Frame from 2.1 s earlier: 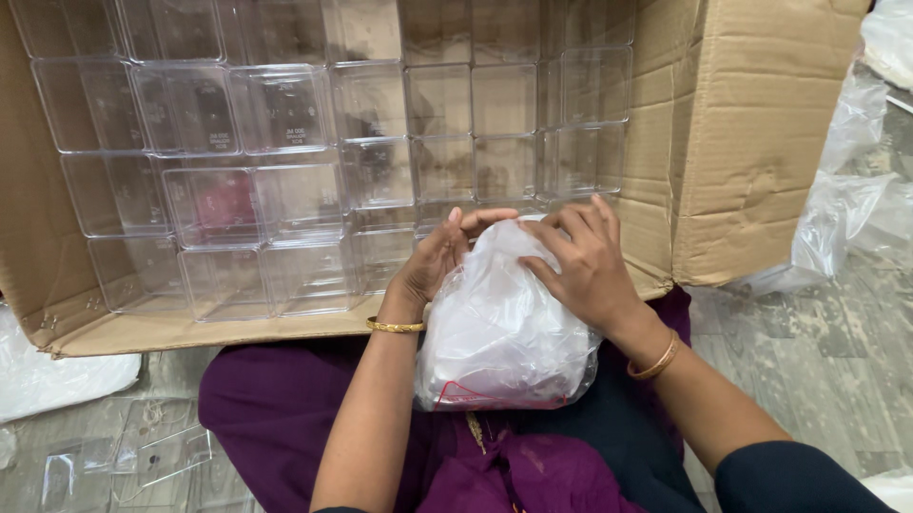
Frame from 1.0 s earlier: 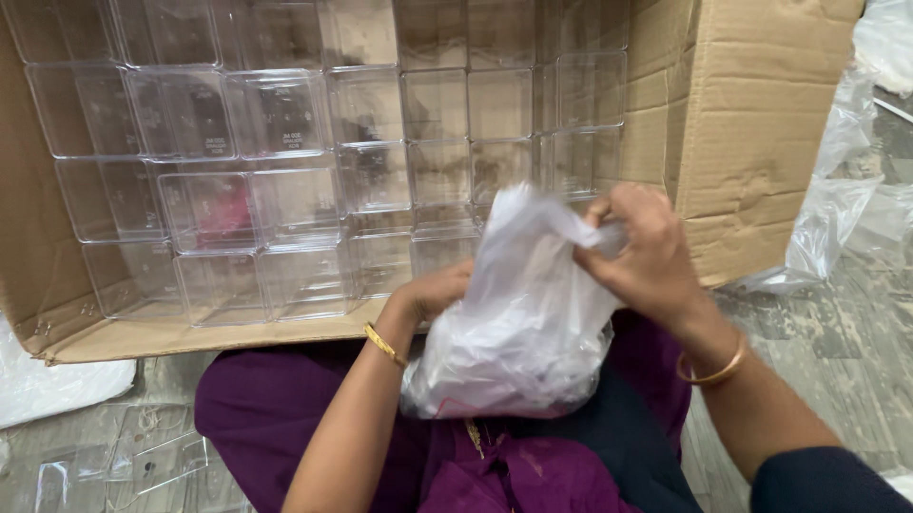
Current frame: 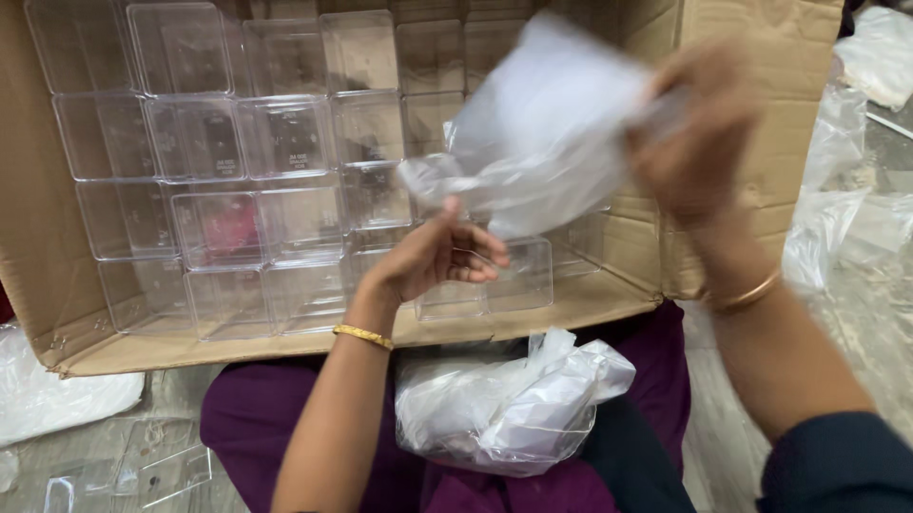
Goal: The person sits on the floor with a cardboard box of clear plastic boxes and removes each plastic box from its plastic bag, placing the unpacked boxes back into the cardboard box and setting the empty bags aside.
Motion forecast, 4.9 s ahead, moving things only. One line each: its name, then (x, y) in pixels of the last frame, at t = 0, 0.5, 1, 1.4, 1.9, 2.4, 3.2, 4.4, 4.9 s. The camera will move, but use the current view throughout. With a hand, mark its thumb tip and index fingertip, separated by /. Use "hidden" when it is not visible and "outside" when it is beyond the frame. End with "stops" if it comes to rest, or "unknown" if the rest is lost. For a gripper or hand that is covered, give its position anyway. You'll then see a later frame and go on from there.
bunch of white plastic bags: (542, 135) (451, 272) (475, 249) (432, 294) (444, 332) (450, 333) (452, 331) (443, 349) (427, 372)
left hand: (463, 216)/(494, 249) (389, 205)/(449, 205) (404, 214)/(413, 211) (402, 217)/(424, 223) (424, 242)/(431, 233) (439, 251)/(445, 233) (443, 216)/(451, 205) (455, 232)/(460, 253) (469, 265)/(458, 269)
right hand: (619, 113)/(663, 108) (495, 338)/(509, 320) (514, 272)/(548, 248) (446, 406)/(442, 398) (485, 477)/(478, 445) (519, 278)/(508, 241) (504, 244)/(499, 238) (531, 223)/(519, 228) (587, 228)/(579, 224)

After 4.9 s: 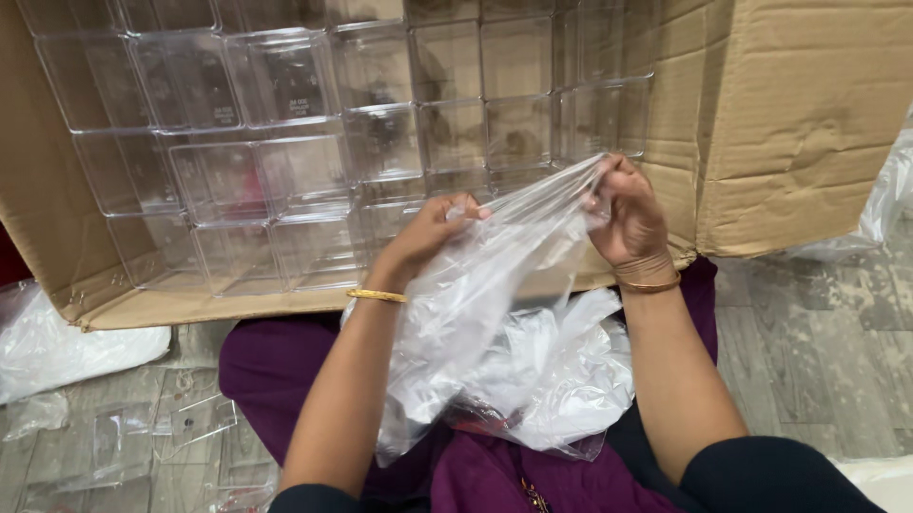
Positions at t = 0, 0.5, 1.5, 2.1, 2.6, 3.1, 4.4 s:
bunch of white plastic bags: (442, 328) (413, 323) (396, 336) (429, 305) (439, 307) (431, 316) (416, 275)
thin clear plastic bag: (542, 228) (538, 235) (488, 234) (587, 179) (592, 158) stops
clear plastic box: (535, 239) (535, 239) (503, 246) (574, 212) (591, 194) stops
left hand: (485, 218)/(473, 222) (494, 214)/(506, 189) (428, 185)/(426, 209) (422, 177)/(439, 173) (417, 179)/(442, 177) (441, 212)/(445, 216) (430, 147)/(438, 155)
right hand: (615, 176)/(607, 171) (584, 199)/(575, 184) (514, 164)/(494, 172) (591, 160)/(590, 156) (482, 225)/(478, 216) (509, 195)/(495, 198) (511, 136)/(507, 144)

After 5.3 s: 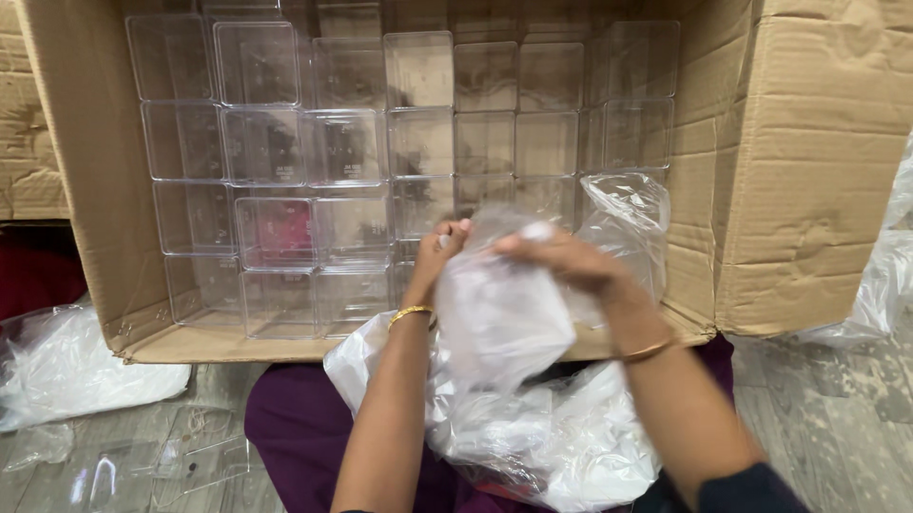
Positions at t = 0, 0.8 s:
bunch of white plastic bags: (392, 356) (447, 325)
thin clear plastic bag: (502, 299) (640, 256)
clear plastic box: (509, 322) (633, 288)
left hand: (466, 219)/(470, 236) (435, 213)/(456, 214)
right hand: (511, 250)/(489, 234) (486, 267)/(486, 259)

